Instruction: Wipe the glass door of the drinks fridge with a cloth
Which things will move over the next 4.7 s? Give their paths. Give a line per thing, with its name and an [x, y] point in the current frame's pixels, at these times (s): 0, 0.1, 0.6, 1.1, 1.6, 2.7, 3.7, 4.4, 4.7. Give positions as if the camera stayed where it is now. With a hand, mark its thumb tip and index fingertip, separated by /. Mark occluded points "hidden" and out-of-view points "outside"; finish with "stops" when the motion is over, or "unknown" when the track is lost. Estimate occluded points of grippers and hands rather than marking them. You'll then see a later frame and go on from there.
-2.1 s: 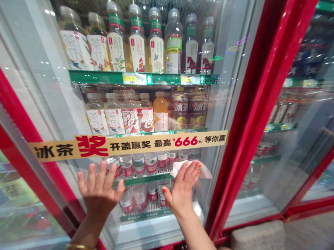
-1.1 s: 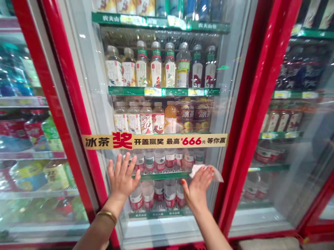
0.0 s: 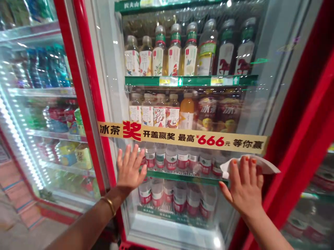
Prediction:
white wiping cloth: [249, 165] [250, 166] [249, 165] [248, 165] [247, 166] [218, 185] [168, 138] [175, 155] [155, 149]
left hand: [144, 164]/[143, 152] [143, 165]/[142, 152] [142, 165]/[144, 151] [143, 164]/[143, 152] [145, 164]/[143, 151] [141, 186]/[138, 178] [135, 191]/[128, 180] [135, 187]/[127, 179] [134, 187]/[127, 180]
right hand: [218, 179]/[233, 162] [219, 181]/[232, 163] [219, 181]/[232, 162] [218, 179]/[233, 163] [220, 178]/[234, 163] [190, 191]/[199, 178] [148, 162]/[148, 143] [156, 170]/[161, 150] [146, 163]/[155, 143]

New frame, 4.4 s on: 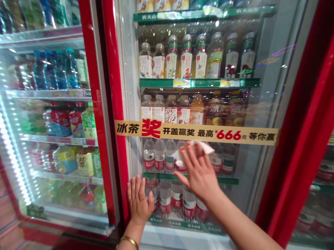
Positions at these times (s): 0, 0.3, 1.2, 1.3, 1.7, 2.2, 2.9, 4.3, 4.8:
white wiping cloth: [195, 151] [175, 146] [175, 174] [205, 182] [204, 182] [231, 192] [148, 170] [153, 153] [167, 161]
left hand: [149, 190]/[143, 180] [148, 190]/[144, 181] [149, 189]/[144, 181] [150, 189]/[145, 181] [150, 191]/[147, 181] [150, 190]/[147, 180] [154, 175]/[147, 162] [164, 163]/[155, 148] [174, 167]/[166, 151]
right hand: [174, 169]/[181, 147] [165, 161]/[177, 139] [170, 189]/[178, 166] [184, 190]/[194, 172] [190, 189]/[200, 170] [202, 194]/[213, 179] [226, 192]/[228, 178] [221, 198]/[221, 183] [220, 197]/[225, 185]

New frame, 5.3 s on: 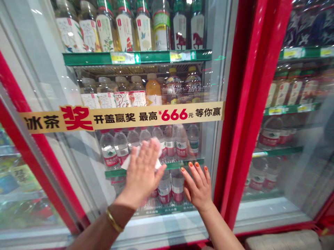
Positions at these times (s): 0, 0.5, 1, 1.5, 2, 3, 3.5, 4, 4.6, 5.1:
white wiping cloth: [140, 158] [174, 168] [164, 187] [122, 204] [117, 192] [105, 164] [129, 172] [154, 178] [117, 180] [117, 153]
left hand: [160, 166]/[154, 147] [185, 181]/[199, 169] [168, 195]/[177, 182] [133, 201]/[126, 191] [119, 196]/[99, 191] [116, 165]/[96, 152] [141, 173]/[132, 156] [157, 181]/[157, 166] [136, 175]/[125, 159] [140, 154]/[134, 135]
right hand: [187, 180]/[184, 170] [195, 188]/[204, 178] [189, 184]/[188, 174] [186, 183]/[185, 172] [184, 184]/[184, 172] [184, 183]/[183, 172] [182, 184]/[182, 172] [183, 185]/[182, 172] [186, 177]/[187, 164] [185, 172]/[187, 159]

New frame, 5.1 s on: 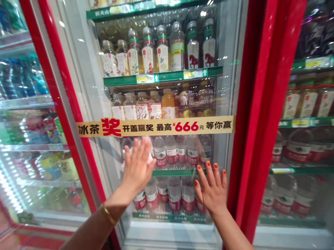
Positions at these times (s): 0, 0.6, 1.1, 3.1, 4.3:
white wiping cloth: [138, 156] [154, 143] [130, 173] hidden hidden
left hand: [156, 159]/[152, 142] [171, 147]/[168, 128] [139, 177]/[126, 164] [145, 205]/[138, 191] [117, 146]/[101, 130]
right hand: [196, 179]/[198, 167] [196, 179]/[199, 168] [198, 181]/[200, 169] [199, 183]/[199, 169] [197, 159]/[202, 143]

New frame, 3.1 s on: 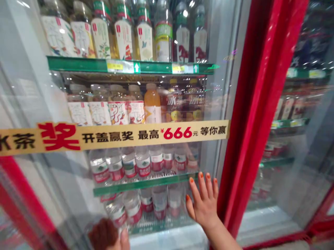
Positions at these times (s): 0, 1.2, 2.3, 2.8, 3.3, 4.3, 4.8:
white wiping cloth: hidden hidden [242, 147] [212, 129] [190, 82] [143, 74] [127, 74]
left hand: [124, 226]/[115, 211] [77, 160]/[42, 138] [70, 192]/[51, 153] [112, 156]/[90, 135] [113, 154]/[90, 133] [78, 102]/[36, 49] [73, 120]/[35, 80]
right hand: [188, 191]/[190, 178] [187, 166]/[195, 150] [228, 157]/[245, 132] [187, 142]/[213, 121] [172, 109]/[184, 71] [141, 113]/[132, 59] [124, 115]/[102, 76]

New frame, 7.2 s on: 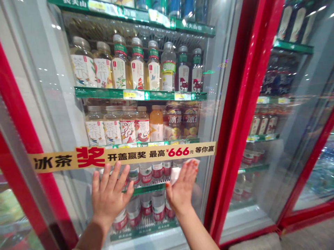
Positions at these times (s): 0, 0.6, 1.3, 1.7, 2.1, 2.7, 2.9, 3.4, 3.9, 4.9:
white wiping cloth: [181, 173] [170, 201] [159, 192] [172, 186] [174, 180] [152, 204] [196, 183] [193, 177] [180, 173] [156, 191]
left hand: [132, 179]/[129, 167] [114, 199]/[106, 189] stops
right hand: [166, 185]/[186, 168] [160, 204]/[171, 187] [148, 204]/[167, 183] [159, 197]/[178, 180] [160, 193]/[180, 177] [147, 211]/[158, 189] [182, 186]/[203, 177] [179, 186]/[202, 176] [167, 181]/[190, 169] [147, 200]/[164, 179]

